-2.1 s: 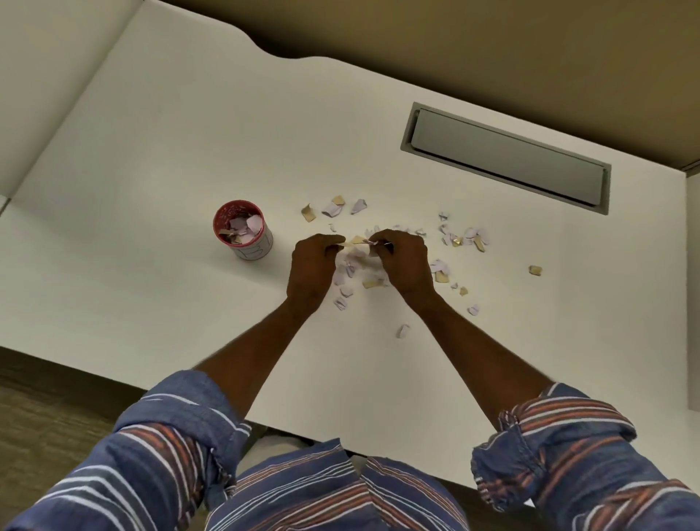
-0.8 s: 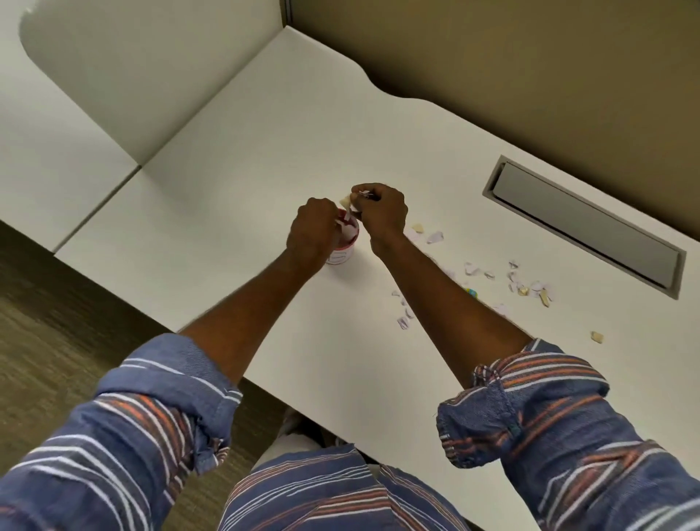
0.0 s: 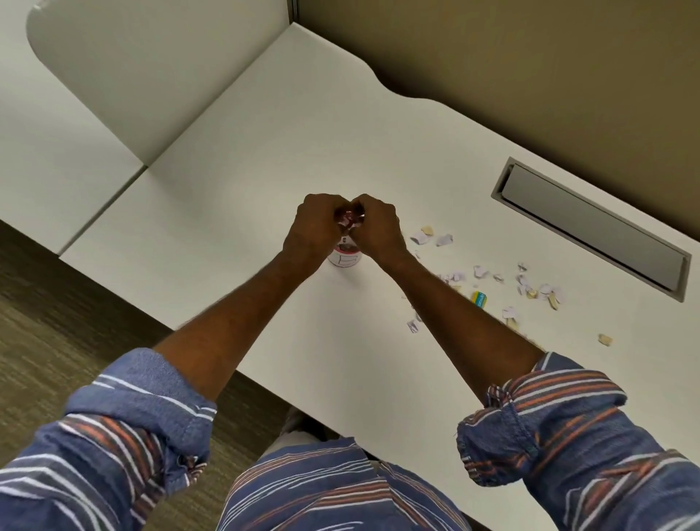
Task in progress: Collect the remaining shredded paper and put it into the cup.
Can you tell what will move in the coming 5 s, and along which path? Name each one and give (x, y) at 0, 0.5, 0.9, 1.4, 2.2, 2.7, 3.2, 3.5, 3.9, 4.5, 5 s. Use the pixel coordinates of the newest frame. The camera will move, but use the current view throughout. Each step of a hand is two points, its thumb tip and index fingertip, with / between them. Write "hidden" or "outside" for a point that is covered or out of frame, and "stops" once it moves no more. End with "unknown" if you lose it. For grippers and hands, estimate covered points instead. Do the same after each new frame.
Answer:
bunch of white and tan paper scraps: (349, 219) (352, 235) (352, 235) (352, 235) (352, 235) (352, 235) hidden hidden hidden hidden hidden
bunch of white, blue and yellow paper scraps: (477, 299) (477, 299) (477, 299) (486, 303) (470, 306) (463, 248) (358, 232) (354, 225) (352, 230) (346, 232) (360, 229)
left hand: (344, 224)/(349, 217) (347, 231)/(360, 227) (442, 309)/(441, 271) (464, 317)/(461, 268) (458, 294)/(450, 300) (444, 247)/(446, 240) (351, 233)/(348, 230) (352, 235)/(348, 216) (332, 225)/(347, 203) (336, 235)/(326, 217) (357, 233)/(360, 223)
right hand: (349, 226)/(352, 213) (417, 226)/(418, 223) (521, 333)/(542, 318) (460, 313)/(499, 292) (478, 317)/(471, 300) (460, 247)/(463, 238) (362, 227)/(364, 217) (359, 234)/(359, 236) (359, 234)/(358, 225) (362, 226)/(357, 220) (369, 235)/(363, 234)

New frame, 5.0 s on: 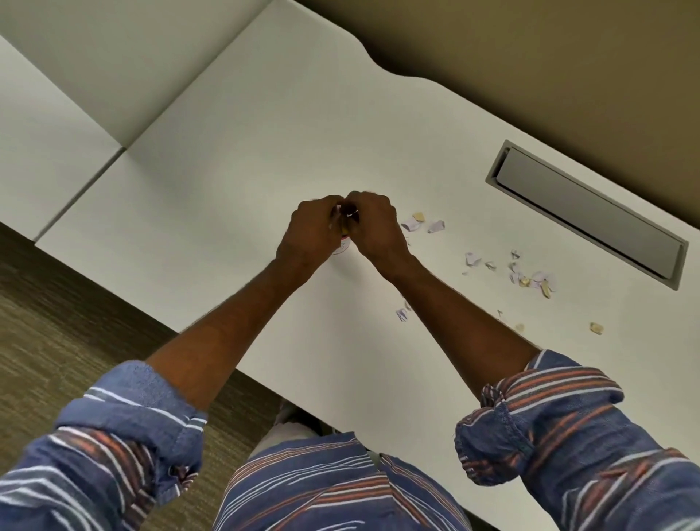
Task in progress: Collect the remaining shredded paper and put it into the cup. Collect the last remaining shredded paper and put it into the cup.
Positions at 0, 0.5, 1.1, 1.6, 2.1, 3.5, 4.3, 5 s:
bunch of shredded paper: hidden hidden (465, 323) (481, 322) (494, 337) (478, 307) (335, 210) (334, 218)
left hand: (343, 218)/(346, 208) (347, 227)/(343, 219) (301, 170)/(306, 163) (356, 298)/(364, 289) (408, 255)/(421, 226) (422, 272)/(428, 264) (332, 213)/(316, 160) (330, 216)/(338, 201)
right hand: (355, 220)/(349, 219) (386, 237)/(379, 230) (280, 299)/(265, 269) (404, 302)/(400, 280) (486, 351)/(519, 326) (470, 303)/(465, 294) (346, 209)/(342, 212) (341, 215)/(343, 218)

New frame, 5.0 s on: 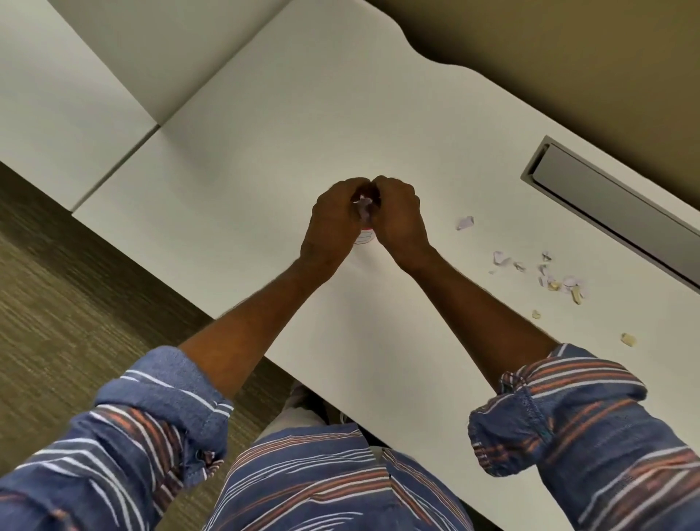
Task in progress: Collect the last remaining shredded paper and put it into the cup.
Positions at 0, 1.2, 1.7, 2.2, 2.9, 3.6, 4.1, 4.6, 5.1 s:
bunch of white and yellow paper scraps: (559, 282) (559, 282) (548, 277) (509, 280) (503, 297) (529, 294) (388, 196) (361, 203) (367, 206)
left hand: (361, 204)/(369, 188) (478, 252)/(482, 233) (500, 273)/(496, 223) (487, 273)/(501, 268) (486, 290)/(482, 281) (460, 279)/(468, 275) (370, 200)/(370, 165) (359, 194)/(363, 157) (371, 208)/(369, 198)
right hand: (371, 203)/(372, 206) (594, 351)/(639, 351) (568, 283)/(603, 279) (524, 305)/(527, 274) (534, 340)/(525, 314) (533, 295)/(538, 288) (400, 196)/(405, 187) (365, 204)/(365, 207) (374, 208)/(372, 205)

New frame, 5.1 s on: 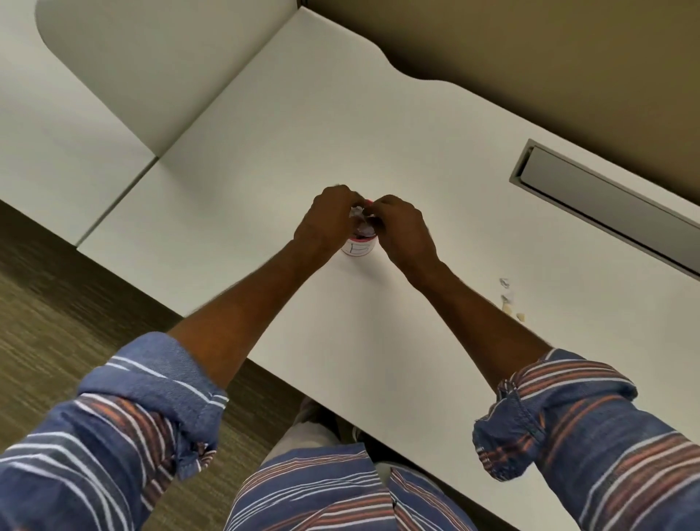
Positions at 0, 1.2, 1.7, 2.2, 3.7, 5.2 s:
bunch of white and yellow paper scraps: (363, 219) (347, 220) (347, 220) (347, 220) (347, 220) hidden
small bunch of paper scraps: (509, 301) (509, 301) (512, 312) (501, 322) (508, 366) (477, 251)
left hand: (368, 220)/(365, 211) (430, 219)/(433, 216) (468, 302)/(481, 275) (499, 316)/(508, 309) (468, 281)/(458, 279) (379, 207)/(378, 202)
right hand: (371, 220)/(368, 217) (523, 376)/(557, 367) (512, 335)/(540, 324) (511, 345)/(517, 323) (529, 404)/(516, 373) (482, 255)/(479, 249)

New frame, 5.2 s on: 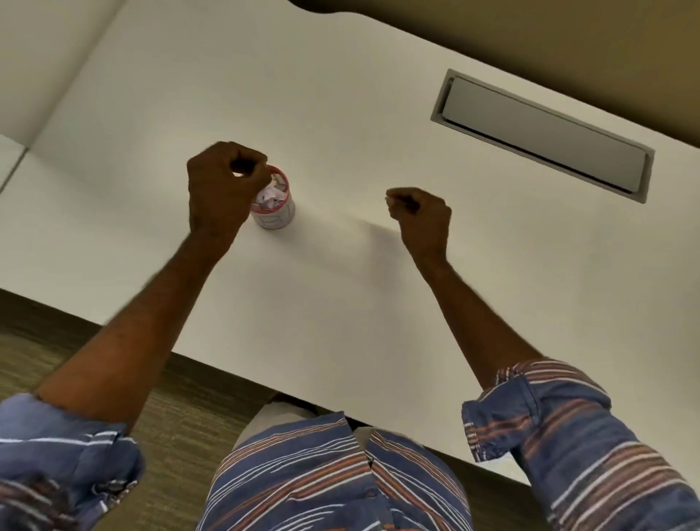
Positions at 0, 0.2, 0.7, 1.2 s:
small bunch of paper scraps: (390, 200) (299, 170) (267, 187) (257, 183)
left hand: (262, 169)/(263, 163) (269, 193)/(262, 190) (268, 198)/(269, 184) (246, 196)/(238, 193)
right hand: (394, 204)/(391, 198) (306, 173)/(302, 169) (274, 198)/(272, 188) (258, 200)/(257, 190)

